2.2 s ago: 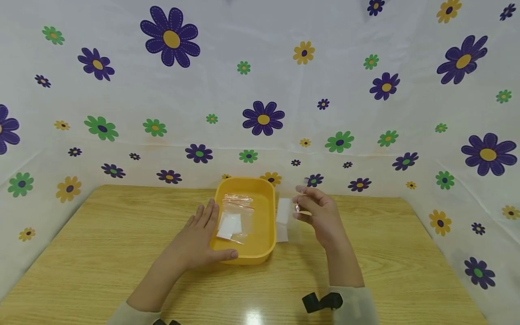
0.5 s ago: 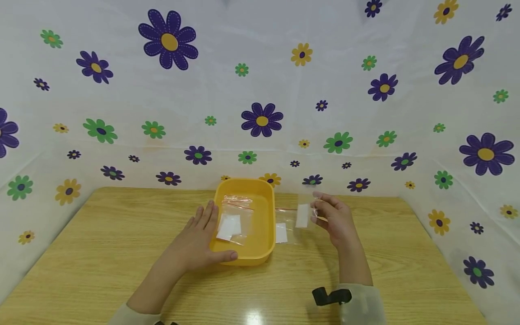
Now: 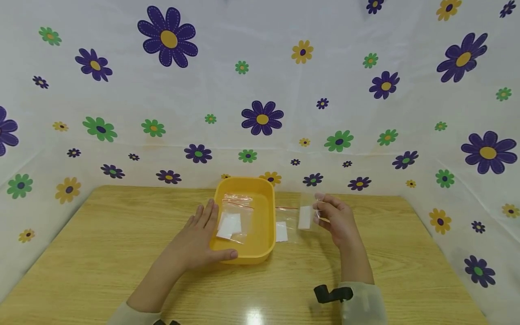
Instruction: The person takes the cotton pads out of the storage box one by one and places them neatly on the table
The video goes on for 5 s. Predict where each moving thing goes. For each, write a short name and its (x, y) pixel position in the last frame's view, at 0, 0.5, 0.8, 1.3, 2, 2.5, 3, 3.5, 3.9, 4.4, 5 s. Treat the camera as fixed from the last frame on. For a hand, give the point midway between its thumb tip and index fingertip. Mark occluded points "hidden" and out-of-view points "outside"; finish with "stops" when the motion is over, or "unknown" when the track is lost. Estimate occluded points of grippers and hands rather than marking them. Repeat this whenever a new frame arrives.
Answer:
clear zip bag with white cotton pad: (309, 212) (310, 218) (311, 221) (312, 224) stops
right hand: (305, 197) (305, 201) (306, 203) (310, 207) (314, 213) (318, 214) (313, 207) (288, 199) (266, 202) (253, 205) (248, 204)

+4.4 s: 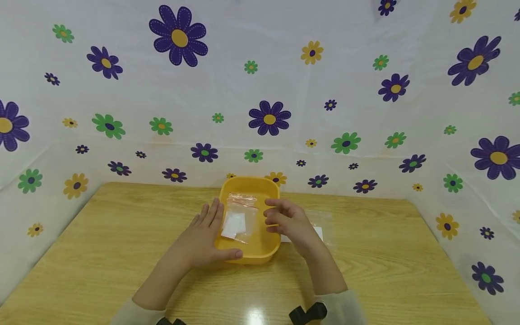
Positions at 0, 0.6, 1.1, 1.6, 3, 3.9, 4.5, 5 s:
clear zip bag with white cotton pad: (238, 222) (238, 222) (238, 222) (238, 222) (234, 214) (235, 215) (245, 210) (264, 214)
right hand: (258, 205) (253, 204) (246, 201) (248, 203) (239, 204) (238, 203) (246, 194) (265, 199)

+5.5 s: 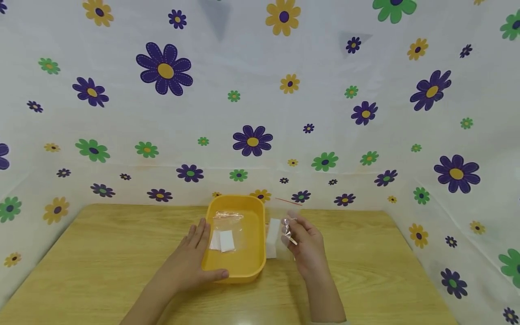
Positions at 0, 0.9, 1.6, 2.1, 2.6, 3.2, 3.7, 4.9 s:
clear zip bag with white cotton pad: (279, 225) (314, 225) (322, 229) (325, 234) (326, 242) stops
right hand: (278, 213) (310, 213) (318, 217) (321, 220) (320, 226) (324, 229) (332, 231) (330, 232)

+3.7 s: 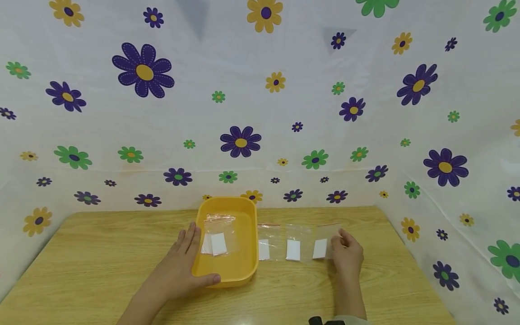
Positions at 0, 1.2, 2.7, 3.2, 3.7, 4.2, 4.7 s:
right hand: (325, 229) (323, 230) (315, 225) (290, 216) (251, 213) (227, 215) (222, 219)

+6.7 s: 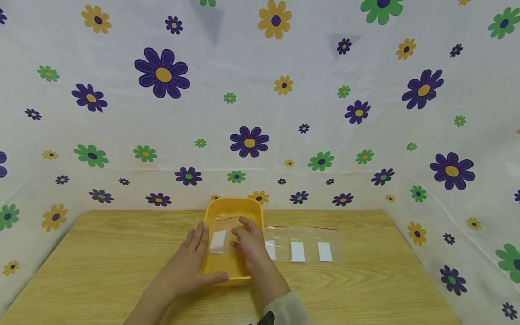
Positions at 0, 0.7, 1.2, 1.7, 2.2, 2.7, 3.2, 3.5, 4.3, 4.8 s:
clear zip bag with white cotton pad: (223, 236) (223, 235) (222, 235) (222, 236) (221, 236) (227, 223) (242, 226) (254, 219) (307, 221) (327, 217)
right hand: (229, 219) (227, 219) (224, 223) (223, 226) (221, 225) (226, 215) (241, 218) (254, 214) (304, 216) (323, 212)

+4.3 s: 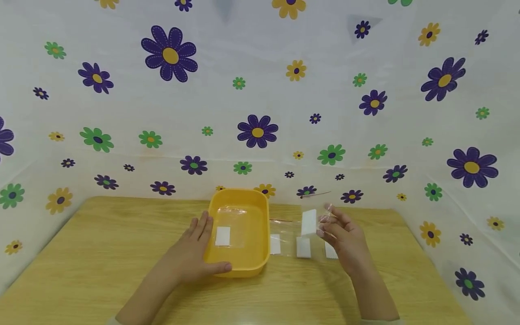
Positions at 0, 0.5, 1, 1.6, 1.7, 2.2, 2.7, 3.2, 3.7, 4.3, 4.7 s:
clear zip bag with white cotton pad: (314, 216) (336, 213) (351, 217) (361, 221) (362, 222) (366, 225) (364, 233) (362, 240) (362, 242) stops
right hand: (311, 210) (332, 207) (343, 208) (352, 213) (353, 213) (356, 218) (354, 224) (355, 233) (362, 234) (354, 222) (316, 206)

